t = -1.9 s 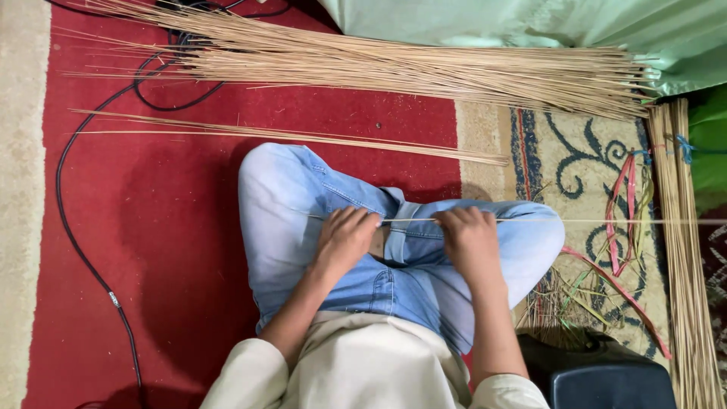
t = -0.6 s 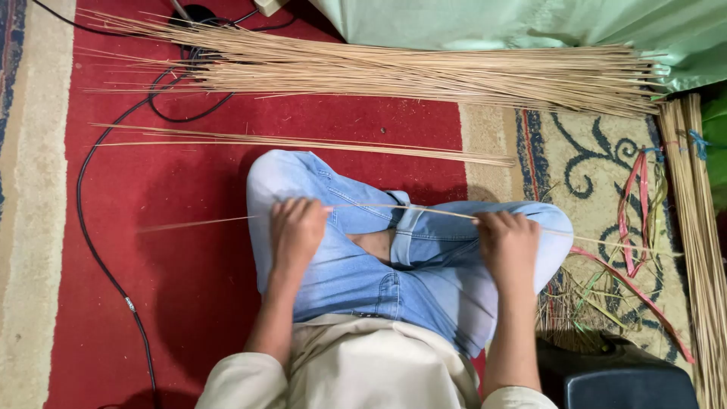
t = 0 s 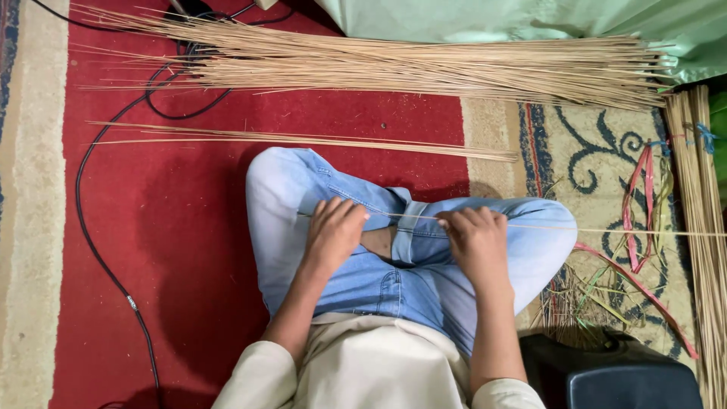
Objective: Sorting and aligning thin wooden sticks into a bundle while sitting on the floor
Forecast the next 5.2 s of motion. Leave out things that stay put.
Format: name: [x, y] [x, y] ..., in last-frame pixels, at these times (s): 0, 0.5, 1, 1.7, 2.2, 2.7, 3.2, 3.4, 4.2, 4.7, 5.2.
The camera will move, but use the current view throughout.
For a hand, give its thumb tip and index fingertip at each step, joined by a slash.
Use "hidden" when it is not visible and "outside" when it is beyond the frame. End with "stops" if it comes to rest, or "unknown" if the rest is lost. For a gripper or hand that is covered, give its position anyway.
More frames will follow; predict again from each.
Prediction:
single thin wooden stick: [543, 228] [434, 205] [359, 204] [366, 201] [474, 213] [459, 218] [548, 231] [478, 207] [293, 173] hidden hidden
small bundle of thin wooden sticks: [307, 140] [307, 140] [307, 140] [307, 140] [307, 140] [307, 140] [307, 140] [307, 140] [307, 140] [293, 126] [299, 136]
left hand: [366, 215]/[358, 222] [296, 193]/[285, 202] [330, 201]/[322, 208] [311, 202]/[293, 212] [323, 207]/[307, 219] [350, 213]/[338, 221] [359, 220]/[347, 224] [309, 203]/[300, 213] [336, 171]/[327, 178] [331, 127]/[325, 130] [349, 135]/[349, 134]
right hand: [437, 222]/[443, 224] [486, 221]/[490, 221] [466, 217]/[468, 220] [499, 221]/[503, 221] [492, 220]/[496, 219] [460, 221]/[463, 222] [439, 226]/[439, 225] [498, 214]/[502, 214] [464, 182]/[464, 179] [479, 135]/[479, 135] [471, 148]/[473, 147]

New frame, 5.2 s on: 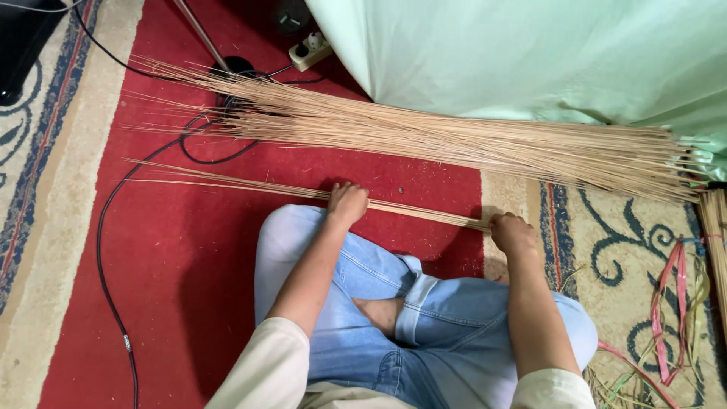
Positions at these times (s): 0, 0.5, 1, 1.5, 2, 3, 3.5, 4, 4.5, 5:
small bundle of thin wooden sticks: [318, 195] [321, 195] [327, 195] [326, 197] [324, 202] [304, 217] [309, 212] [302, 204] [316, 200] [312, 200]
left hand: [367, 199]/[367, 197] [373, 203]/[374, 195] [372, 208]/[372, 191] [370, 212]/[370, 194] [369, 212]/[370, 197] [336, 211]/[327, 216] [350, 222]/[333, 218] [348, 216]/[334, 212] [362, 213]/[350, 208] [360, 213]/[344, 212]
right hand: [490, 226]/[491, 224] [488, 228]/[498, 213] [485, 231]/[485, 217] [481, 226]/[483, 223] [485, 225]/[486, 219] [550, 226]/[540, 221] [562, 223]/[553, 211] [540, 217]/[511, 220] [584, 218]/[563, 210] [544, 218]/[513, 219]

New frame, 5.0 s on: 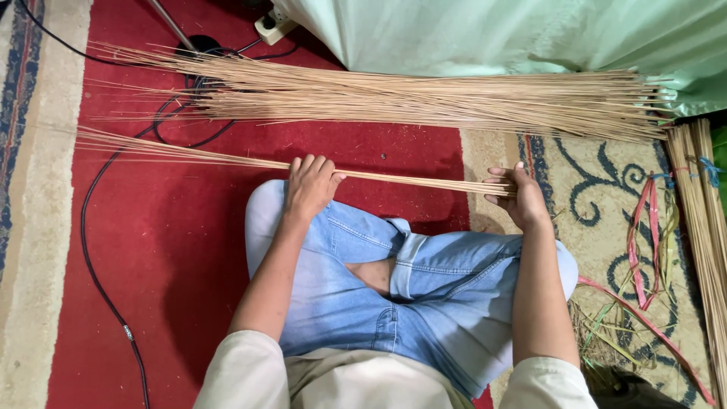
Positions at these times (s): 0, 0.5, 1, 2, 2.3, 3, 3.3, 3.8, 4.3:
right hand: [521, 163]/[492, 168] [566, 163]/[543, 152] [532, 157]/[500, 154] [538, 155]/[510, 151] [521, 157]/[491, 165] [496, 168]/[501, 179] [501, 165]/[501, 174] [504, 164]/[504, 170] [489, 170]/[491, 176]

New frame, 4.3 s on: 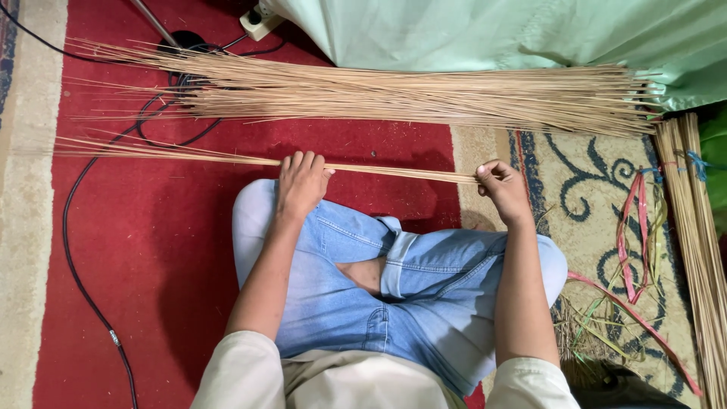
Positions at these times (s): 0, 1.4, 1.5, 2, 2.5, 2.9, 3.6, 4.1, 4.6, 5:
small bundle of thin wooden sticks: [276, 162] [279, 176] [278, 175] [280, 173] [279, 171] [262, 158] [260, 167] stops
left hand: [331, 173]/[318, 170] [336, 178]/[330, 177] [335, 178]/[329, 176] [344, 180]/[325, 179] [343, 177]/[328, 174] [339, 161]/[325, 163] [352, 166]/[340, 170] [355, 176]/[345, 169] [352, 172]/[348, 174] [358, 177]/[351, 170]
right hand: [480, 167]/[482, 173] [499, 165]/[496, 151] [499, 167]/[495, 152] [507, 159]/[494, 152] [494, 161]/[478, 158] [440, 176]/[463, 182] [444, 181]/[461, 176] stops

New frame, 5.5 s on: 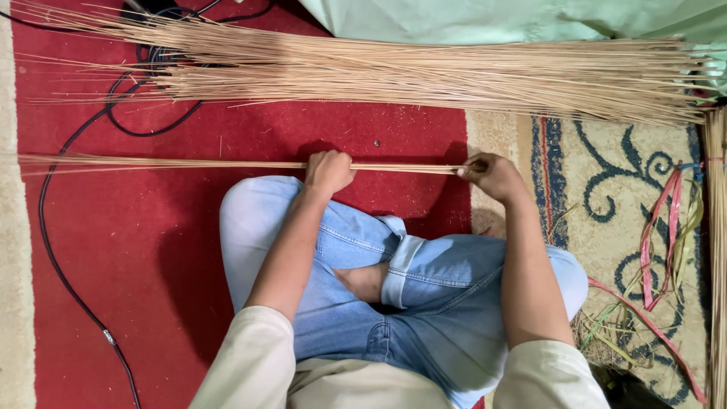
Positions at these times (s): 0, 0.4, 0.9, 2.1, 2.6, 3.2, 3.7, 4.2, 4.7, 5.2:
left hand: [352, 169]/[347, 170] [354, 171]/[348, 171] [357, 164]/[348, 155] [365, 169]/[355, 167] [363, 170]/[352, 162] [358, 170]/[352, 161] [359, 170]/[355, 161] [352, 142]/[341, 117] [348, 128]/[343, 111] [330, 123]/[339, 114]
right hand: [456, 176]/[462, 170] [521, 137]/[485, 142] [478, 159]/[479, 173] [470, 170]/[472, 194] [439, 172]/[458, 177] [446, 178]/[455, 170] [446, 180]/[454, 167] [453, 166]/[462, 147] [451, 161]/[462, 138] [461, 136]/[465, 116]

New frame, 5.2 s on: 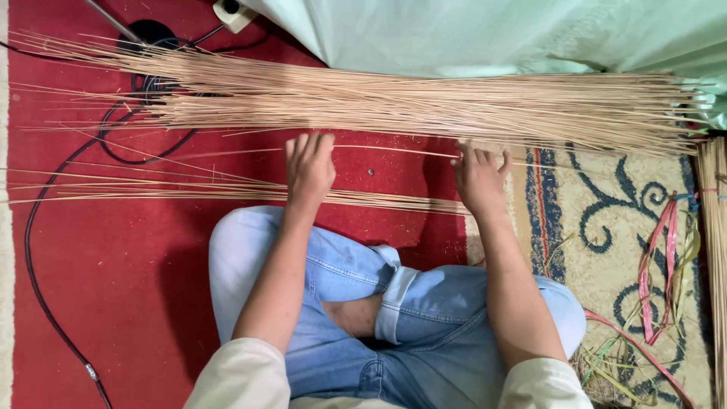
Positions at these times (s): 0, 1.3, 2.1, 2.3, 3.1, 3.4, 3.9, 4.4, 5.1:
single thin wooden stick: [354, 147] [165, 289] [306, 273] [316, 283] [398, 259] [460, 287] [386, 264] [379, 275] [232, 283]
left hand: [323, 153]/[332, 144] [329, 293]/[322, 298] [304, 284]/[299, 289] [313, 291]/[305, 295] [286, 274]/[285, 277] [305, 278]/[304, 281] [291, 269]/[289, 275] [321, 282]/[314, 285] [299, 272]/[292, 276]
right hand: [455, 166]/[459, 147] [421, 283]/[423, 276] [437, 273]/[441, 269] [429, 282]/[433, 279] [459, 268]/[464, 271] [439, 276]/[443, 272] [447, 275]/[449, 272] [442, 274]/[445, 273] [440, 280]/[441, 277]

